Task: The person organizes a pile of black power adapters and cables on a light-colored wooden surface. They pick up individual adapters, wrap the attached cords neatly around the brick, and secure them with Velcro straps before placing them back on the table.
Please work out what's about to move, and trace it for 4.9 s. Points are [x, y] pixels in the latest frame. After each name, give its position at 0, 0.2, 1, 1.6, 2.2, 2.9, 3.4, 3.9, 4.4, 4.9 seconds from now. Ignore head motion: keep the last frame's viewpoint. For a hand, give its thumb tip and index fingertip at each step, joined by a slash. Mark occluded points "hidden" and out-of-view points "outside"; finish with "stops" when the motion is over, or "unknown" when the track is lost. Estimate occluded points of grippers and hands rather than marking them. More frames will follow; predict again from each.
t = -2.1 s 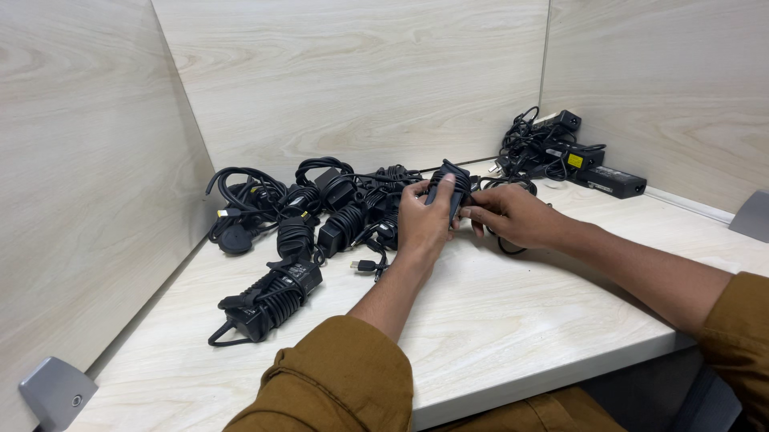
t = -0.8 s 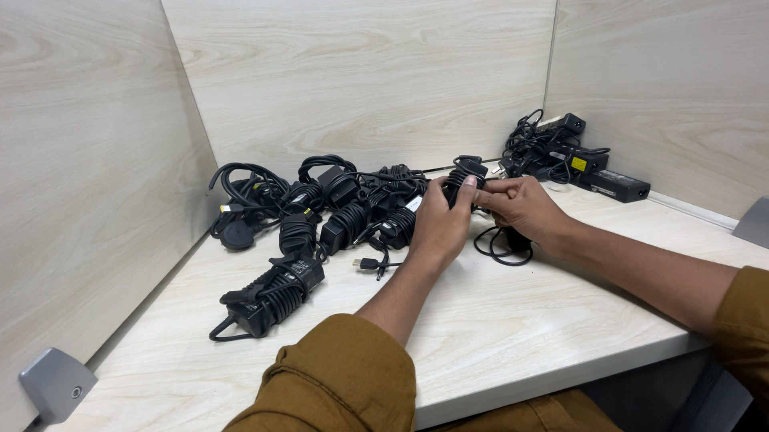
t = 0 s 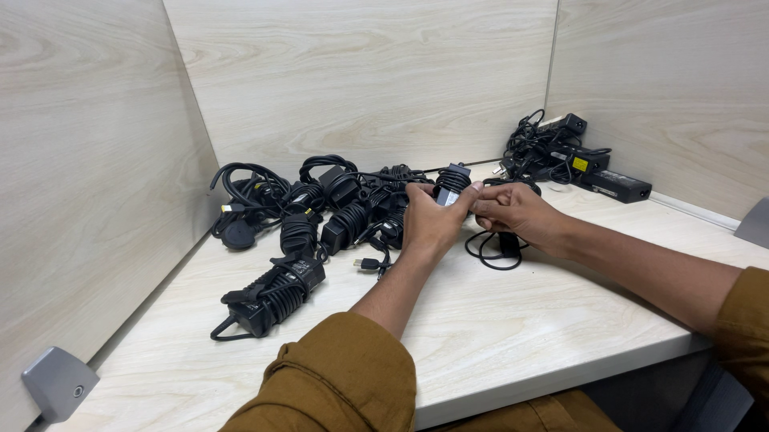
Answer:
left hand: [480, 185]/[429, 190] [472, 180]/[434, 190] [465, 173]/[438, 188] [455, 182]/[448, 197] [477, 188]/[435, 189] [471, 185]/[457, 200] [470, 180]/[437, 198] [470, 184]/[430, 187] [439, 172]/[433, 185] [438, 176]/[444, 196]
right hand: [470, 203]/[465, 213] [471, 204]/[458, 202] [467, 197]/[468, 216] [470, 195]/[479, 215] [484, 185]/[487, 212] [475, 191]/[483, 202] [478, 197]/[471, 207] [472, 200]/[461, 200] [473, 199]/[462, 196] [471, 201]/[463, 206]

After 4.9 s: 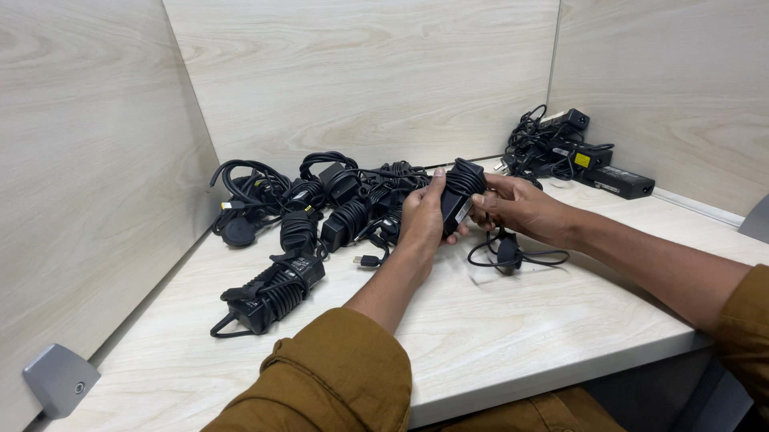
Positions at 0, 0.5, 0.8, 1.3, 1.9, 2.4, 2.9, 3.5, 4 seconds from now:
black power adapter with cord and Velcro strap: [458, 196] [470, 186] [461, 196] [454, 200] [453, 201] [462, 200] [447, 201] [447, 199] [438, 190]
left hand: [438, 174]/[445, 194] [491, 212]/[453, 193] [483, 216]/[446, 194] [464, 198]/[434, 197] [442, 190]/[457, 196] [454, 191]/[436, 191] [433, 192]/[434, 181] [435, 170]/[434, 184] [418, 167]/[423, 182]
right hand: [472, 199]/[464, 204] [480, 174]/[486, 207] [472, 198]/[469, 199] [473, 199]/[465, 190] [470, 203]/[460, 193] [477, 190]/[473, 190] [479, 210]/[469, 181] [470, 221]/[469, 186] [475, 204]/[472, 196]

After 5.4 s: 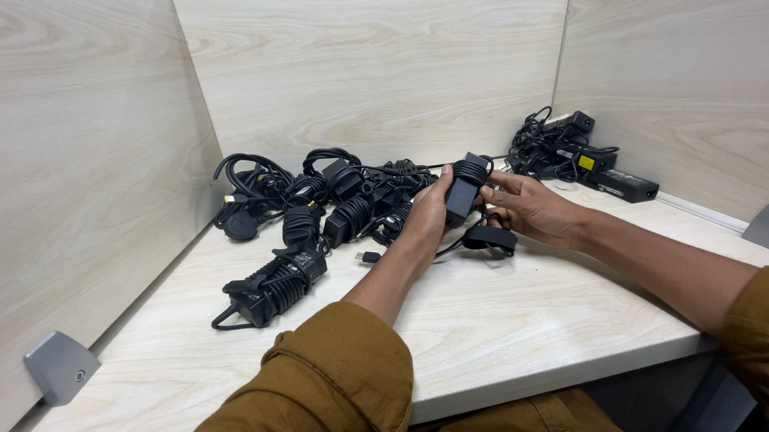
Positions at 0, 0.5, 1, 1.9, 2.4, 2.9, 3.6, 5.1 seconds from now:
black power adapter with cord and Velcro strap: [465, 187] [464, 187] [408, 179] [404, 176] [413, 176] [444, 183] [435, 177] [467, 186]
left hand: [445, 169]/[474, 190] [464, 169]/[461, 190] [417, 159]/[392, 175] [410, 163]/[384, 181] [416, 163]/[392, 181] [423, 165]/[433, 180] [414, 161]/[423, 175] [452, 165]/[460, 180]
right hand: [480, 190]/[463, 184] [474, 181]/[471, 181] [481, 208]/[490, 213] [501, 203]/[490, 167] [472, 220]/[469, 217] [473, 204]/[470, 210] [472, 202]/[471, 219] [481, 208]/[470, 198]

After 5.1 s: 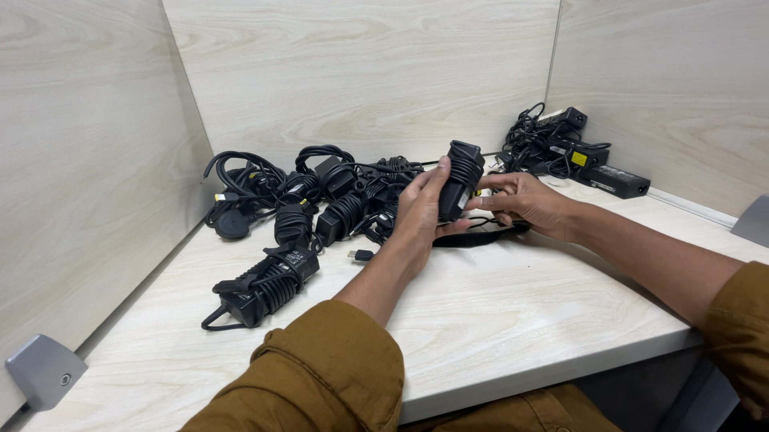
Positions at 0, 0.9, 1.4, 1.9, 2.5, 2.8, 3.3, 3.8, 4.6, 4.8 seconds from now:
left hand: [444, 160]/[452, 175] [433, 168]/[461, 213] [482, 175]/[438, 170] [470, 211]/[440, 187] [454, 188]/[424, 185] [445, 171]/[442, 185] [479, 186]/[464, 211] [467, 200]/[446, 186] [479, 204]/[434, 184] [473, 201]/[429, 184]
right hand: [474, 203]/[463, 193] [466, 186]/[459, 201] [475, 184]/[484, 201] [473, 192]/[485, 208] [472, 185]/[470, 188] [469, 178]/[466, 189] [477, 172]/[477, 172] [473, 182]/[468, 169] [475, 186]/[464, 168] [475, 190]/[465, 169]

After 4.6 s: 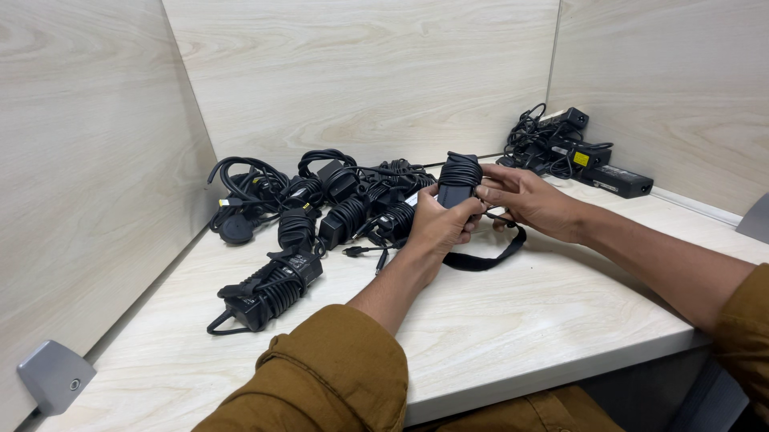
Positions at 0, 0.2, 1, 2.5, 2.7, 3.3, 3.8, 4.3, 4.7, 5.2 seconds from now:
left hand: [483, 208]/[437, 188] [476, 205]/[432, 188] [467, 190]/[430, 193] [459, 176]/[450, 186] [452, 168]/[456, 189] [440, 173]/[481, 198] [472, 175]/[454, 197] [476, 184]/[437, 200] [468, 177]/[434, 199] [477, 173]/[449, 190]
right hand: [479, 189]/[468, 171] [479, 194]/[468, 173] [473, 196]/[472, 188] [475, 185]/[487, 211] [480, 187]/[483, 207] [479, 175]/[469, 199] [484, 164]/[474, 184] [483, 182]/[479, 187] [478, 194]/[470, 177] [481, 193]/[467, 193]

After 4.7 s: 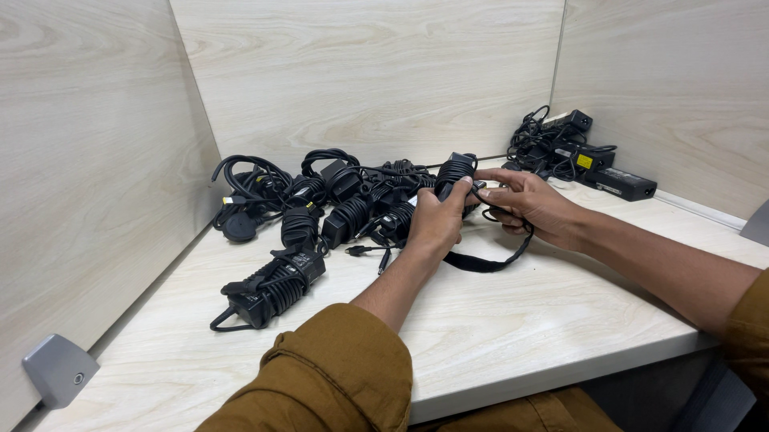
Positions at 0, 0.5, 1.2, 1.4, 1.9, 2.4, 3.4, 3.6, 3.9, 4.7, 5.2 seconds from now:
black power adapter with cord and Velcro strap: [454, 182] [461, 181] [469, 191] [457, 190] [457, 191] [455, 192] [448, 176] [448, 175] [454, 176] [445, 170] [512, 208]
left hand: [470, 177]/[436, 199] [479, 174]/[450, 190] [471, 178]/[451, 192] [452, 178]/[449, 190] [440, 181]/[464, 197] [482, 192]/[428, 193] [459, 172]/[437, 174] [458, 169]/[436, 171] [468, 174]/[441, 173] [452, 162]/[430, 166] [519, 205]/[496, 199]
right hand: [480, 194]/[472, 177] [483, 193]/[468, 193] [481, 193]/[482, 188] [484, 196]/[474, 177] [474, 198]/[465, 186] [480, 222]/[476, 192] [489, 198]/[471, 184] [483, 202]/[469, 185] [469, 222]/[473, 207] [478, 214]/[478, 232] [510, 218]/[506, 212]

